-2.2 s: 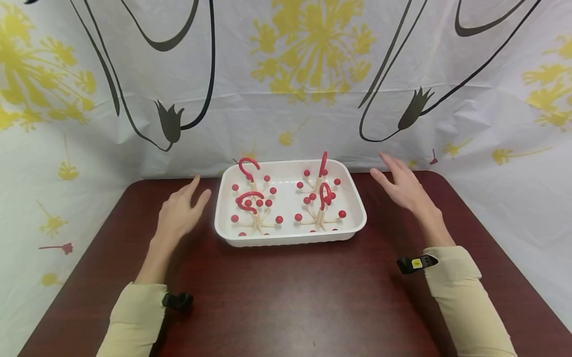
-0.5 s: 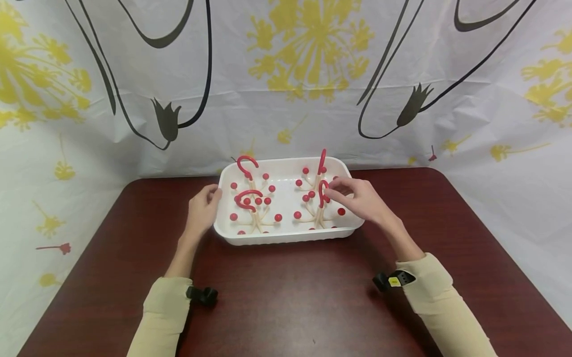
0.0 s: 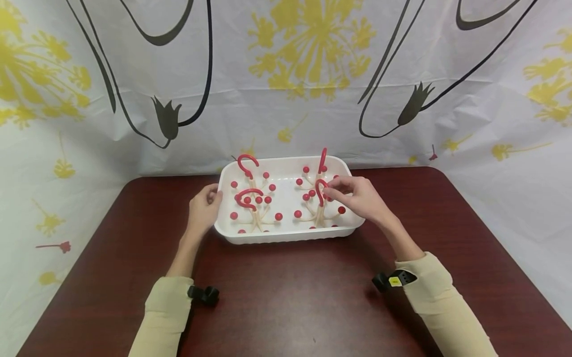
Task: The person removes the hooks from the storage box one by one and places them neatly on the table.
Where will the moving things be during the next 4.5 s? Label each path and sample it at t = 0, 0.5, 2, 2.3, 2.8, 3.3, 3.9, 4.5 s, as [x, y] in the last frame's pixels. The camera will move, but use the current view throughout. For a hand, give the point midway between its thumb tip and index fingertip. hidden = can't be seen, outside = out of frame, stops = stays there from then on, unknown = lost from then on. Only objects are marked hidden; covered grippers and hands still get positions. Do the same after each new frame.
red and beige multi-prong hook: [320, 207] [320, 203] [370, 172] [378, 171] [382, 173] [377, 177] stops
right hand: [331, 193] [332, 187] [389, 151] [397, 150] [399, 152] [393, 157] [392, 156] [396, 155]

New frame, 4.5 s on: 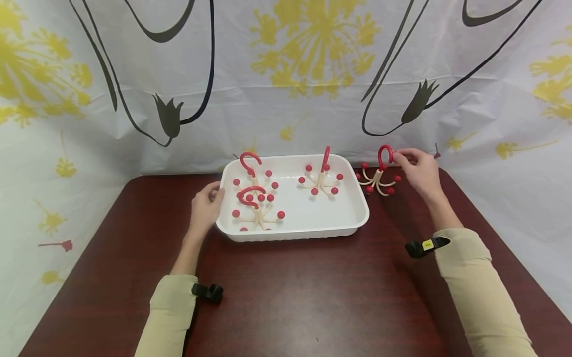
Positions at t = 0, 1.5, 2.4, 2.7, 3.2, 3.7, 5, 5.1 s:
red and beige multi-prong hook: [322, 174] [322, 174] [322, 174] [322, 174] [322, 173] [322, 170] [347, 164] [350, 164]
right hand: [400, 153] [371, 148] [342, 154] [335, 158] [330, 161] [331, 158] [360, 148] [364, 148]

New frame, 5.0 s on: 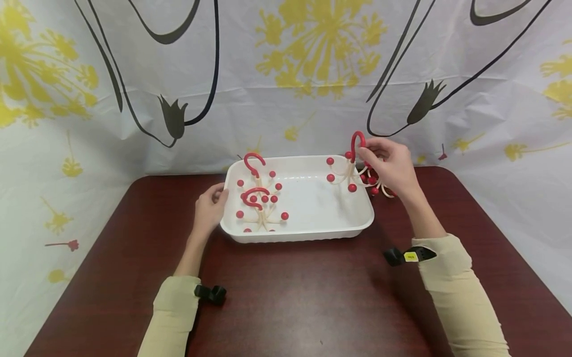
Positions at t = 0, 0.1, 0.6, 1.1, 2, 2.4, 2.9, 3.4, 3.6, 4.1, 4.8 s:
red and beige multi-prong hook: [351, 166] [355, 165] [371, 172] [387, 177] [418, 175] [427, 173] [433, 172] [433, 174] [430, 174] [424, 176] [422, 175]
right hand: [365, 149] [369, 149] [387, 155] [406, 159] [437, 158] [447, 155] [452, 155] [451, 159] [450, 161] [447, 164] [446, 162]

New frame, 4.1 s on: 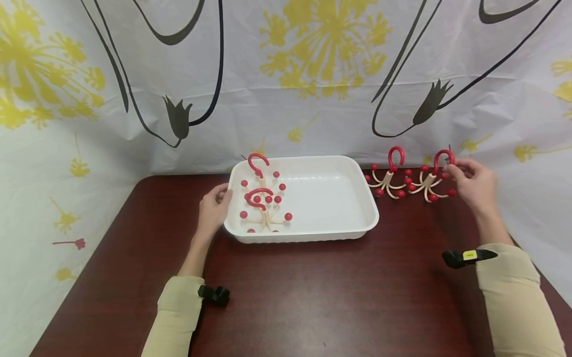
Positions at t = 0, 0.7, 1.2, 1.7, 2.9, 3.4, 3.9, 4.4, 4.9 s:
right hand: [454, 165] [453, 163] [464, 159] [455, 150] [393, 150] [366, 157] [336, 165] [312, 173] [287, 183]

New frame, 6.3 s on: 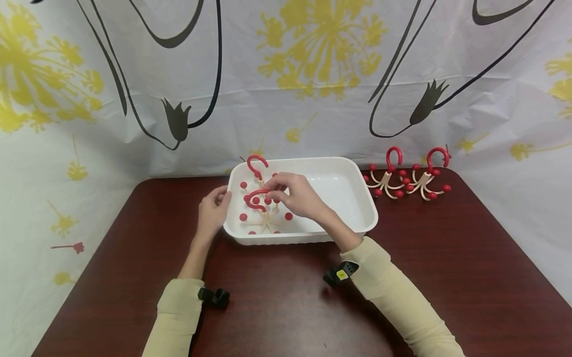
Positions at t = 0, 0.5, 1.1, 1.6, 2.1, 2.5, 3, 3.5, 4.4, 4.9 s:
red and beige multi-prong hook: [265, 213] [269, 206] [289, 193] [314, 186] [340, 183] [361, 182] [391, 182] [415, 185] [451, 192] [456, 200]
right hand: [270, 196] [278, 186] [303, 170] [331, 163] [362, 158] [386, 157] [418, 158] [446, 160] [486, 167] [494, 179]

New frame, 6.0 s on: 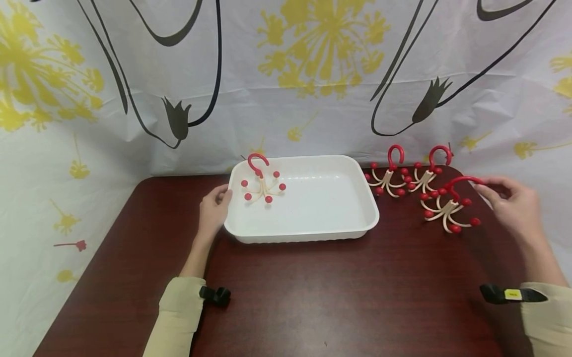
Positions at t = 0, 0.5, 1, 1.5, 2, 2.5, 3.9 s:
right hand: [484, 185] [485, 181] [486, 169] [455, 160] [421, 156] [384, 152] [316, 153]

